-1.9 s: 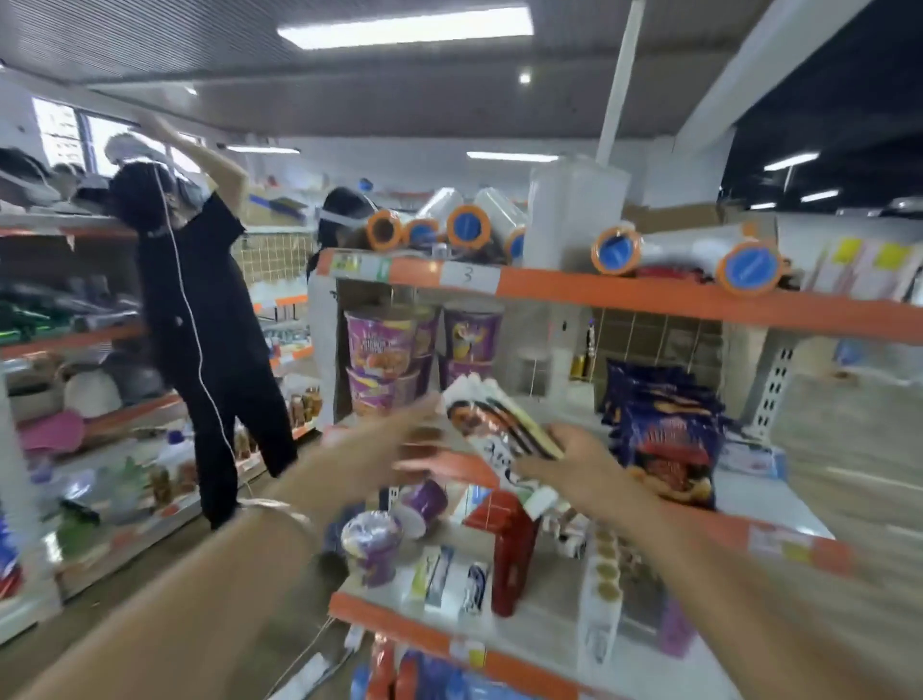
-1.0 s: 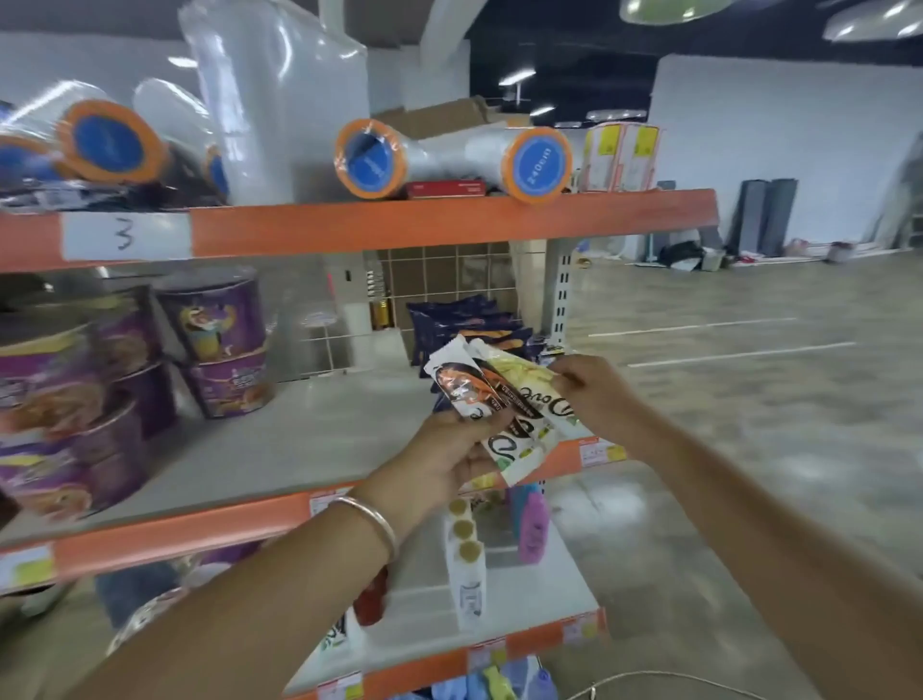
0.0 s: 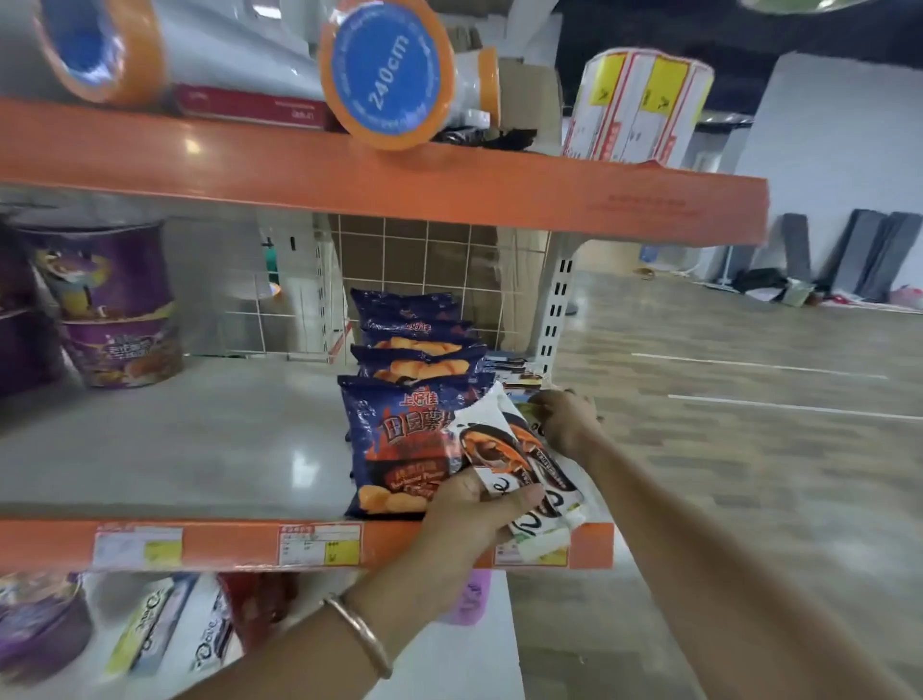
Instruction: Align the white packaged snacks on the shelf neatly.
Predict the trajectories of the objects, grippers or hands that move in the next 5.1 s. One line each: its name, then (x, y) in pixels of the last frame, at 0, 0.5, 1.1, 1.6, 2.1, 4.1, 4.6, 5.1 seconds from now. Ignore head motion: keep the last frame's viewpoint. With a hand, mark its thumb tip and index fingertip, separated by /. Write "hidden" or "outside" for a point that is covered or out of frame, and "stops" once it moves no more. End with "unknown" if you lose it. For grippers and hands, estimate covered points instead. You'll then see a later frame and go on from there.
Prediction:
brown and white Dove bar: (537, 455) (505, 446) (536, 428) (537, 430) (529, 427) hidden hidden hidden
white and orange Dove bar: (508, 479) (468, 464) (507, 441) (505, 447) (505, 447) (521, 433) stops
left hand: (542, 492)/(540, 481) (505, 476)/(504, 460) (545, 452)/(546, 441) (531, 453)/(534, 449) (531, 455)/(532, 451) (561, 505)/(550, 472) outside/(119, 678) outside
right hand: (547, 409)/(529, 396) (517, 424)/(533, 390) (554, 440)/(541, 428) (566, 410)/(542, 408) (550, 417)/(550, 392) (590, 464)/(611, 456) unknown

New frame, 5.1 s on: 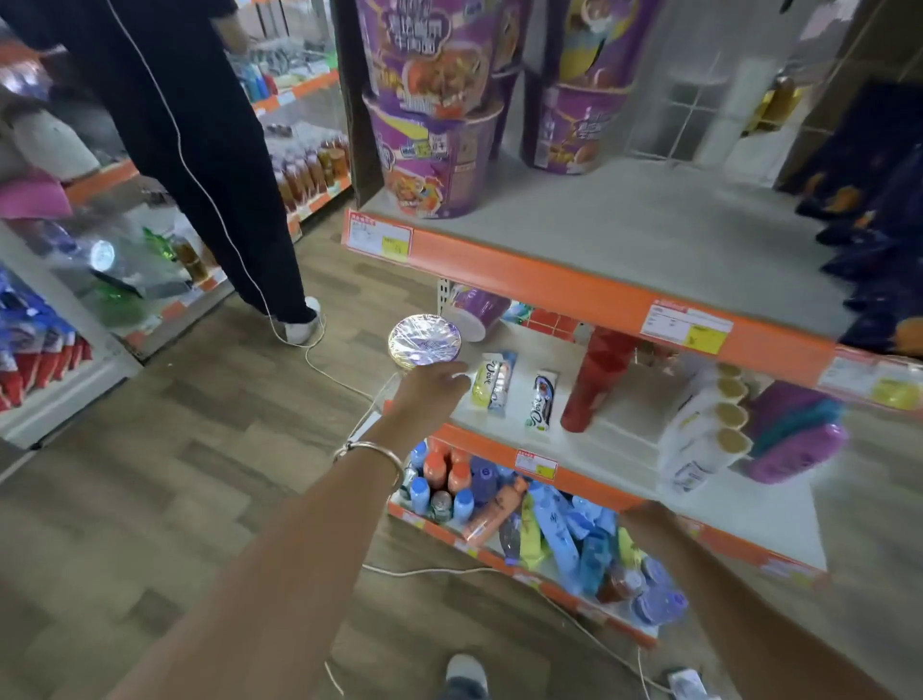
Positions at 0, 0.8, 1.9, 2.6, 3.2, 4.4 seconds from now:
yellow and white Dove bar: (486, 381) (486, 379) (514, 390) outside outside outside
white and dark blue Dove bar: (541, 400) (540, 400) (583, 442) outside outside outside
left hand: (470, 379)/(475, 371) (490, 399)/(468, 395) (484, 416)/(457, 432) outside outside outside
right hand: (619, 515)/(623, 523) (524, 423)/(558, 431) (609, 472)/(611, 497) outside outside outside

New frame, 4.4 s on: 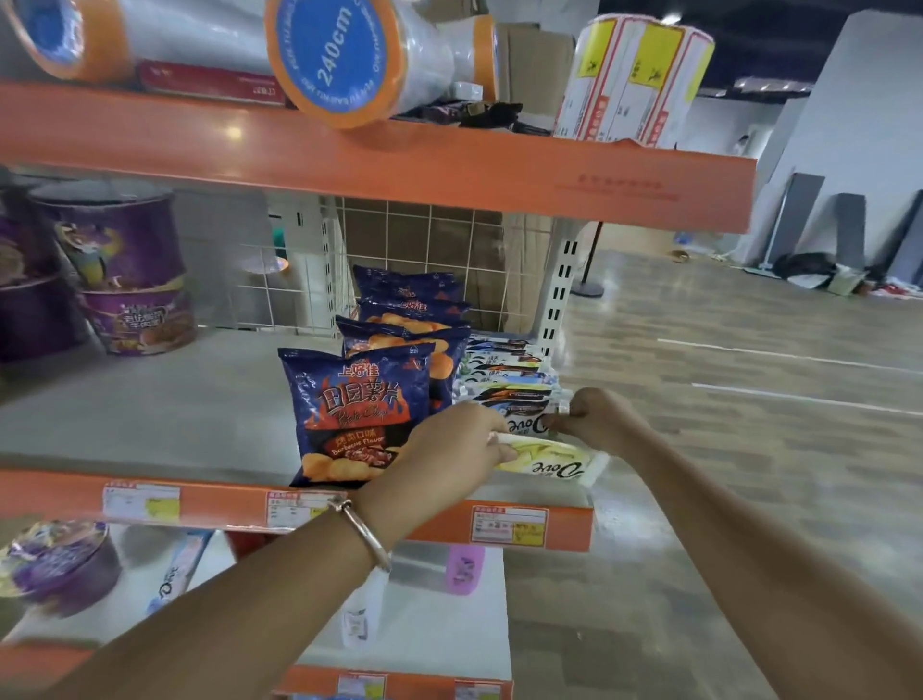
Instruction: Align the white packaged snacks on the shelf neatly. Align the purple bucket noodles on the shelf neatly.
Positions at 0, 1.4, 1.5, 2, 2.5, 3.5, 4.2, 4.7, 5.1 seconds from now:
yellow and white Dove bar: (545, 459) (518, 426) stops
light blue Dove bar: (177, 573) (177, 573) (177, 573) (177, 573) (177, 573) (177, 573) (177, 573) (168, 563) (158, 575)
left hand: (520, 444)/(509, 428) (509, 459)/(507, 467) (517, 458)/(508, 471) (480, 530)/(499, 501) outside/(283, 662) outside outside outside outside
right hand: (540, 416)/(578, 424) (541, 438)/(562, 437) (541, 438)/(562, 438) (577, 498)/(585, 531) outside (114, 698)/outside (157, 616)/(188, 630) (159, 599)/(203, 587) (156, 605)/(176, 605)

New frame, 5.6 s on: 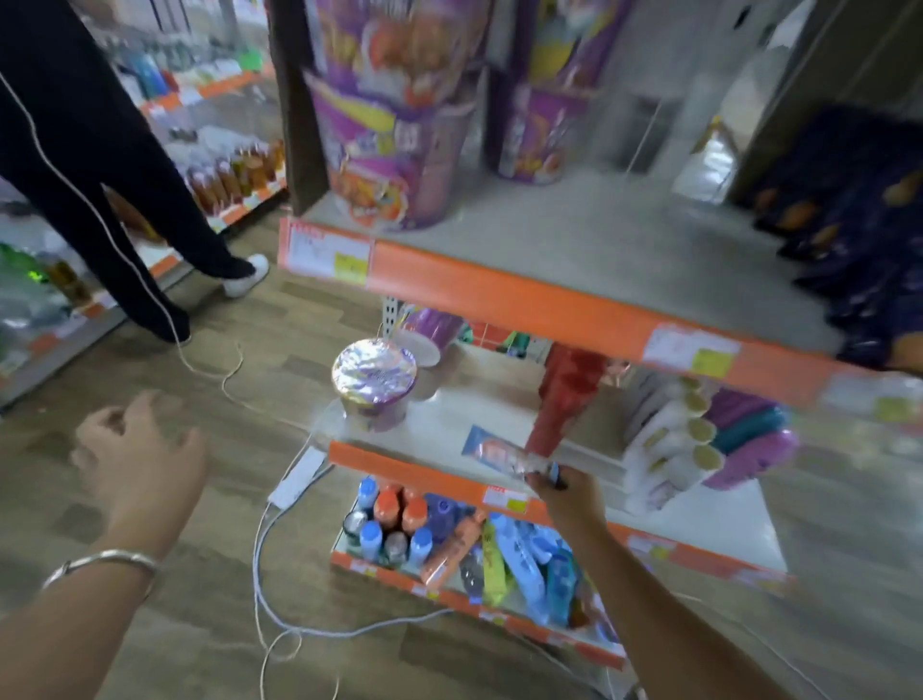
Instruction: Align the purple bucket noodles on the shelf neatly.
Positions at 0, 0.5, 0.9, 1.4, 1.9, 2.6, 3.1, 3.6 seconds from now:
light blue Dove bar: (508, 456) (744, 528) outside outside outside outside outside outside
left hand: (195, 427)/(161, 397) (503, 424)/(469, 362) outside (921, 333)/(914, 282) (899, 343)/(860, 312) (922, 340)/(851, 294) outside/(861, 361) (617, 629)/(520, 550)
right hand: (528, 476)/(543, 498) (791, 547)/(799, 569) outside outside outside outside outside (813, 577)/(812, 566)

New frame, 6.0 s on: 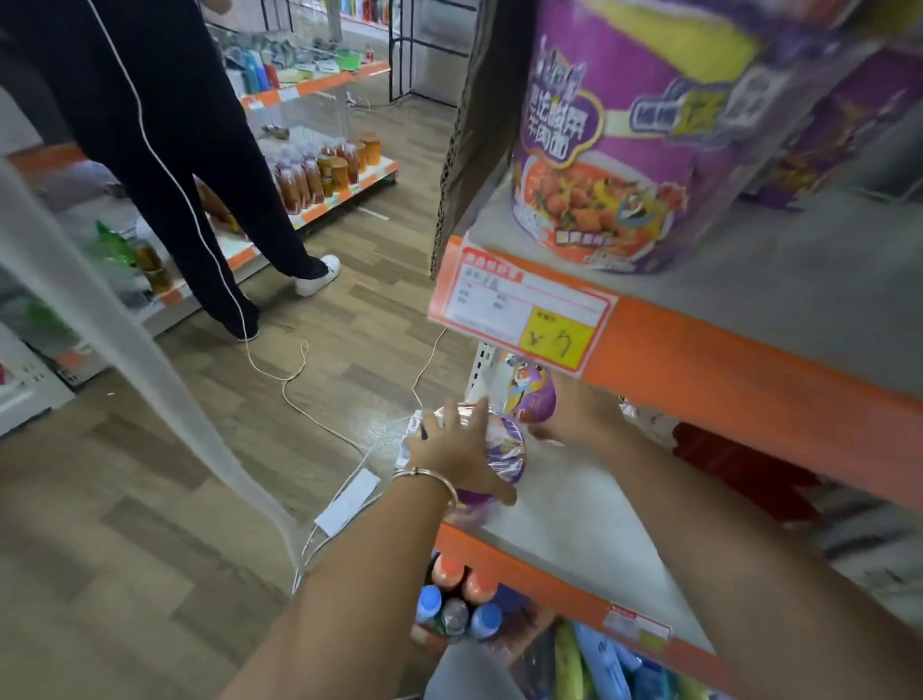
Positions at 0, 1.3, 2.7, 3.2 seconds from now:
purple noodle cup: (473, 455) hidden outside outside
right hand: (535, 425)/(537, 407) outside unknown

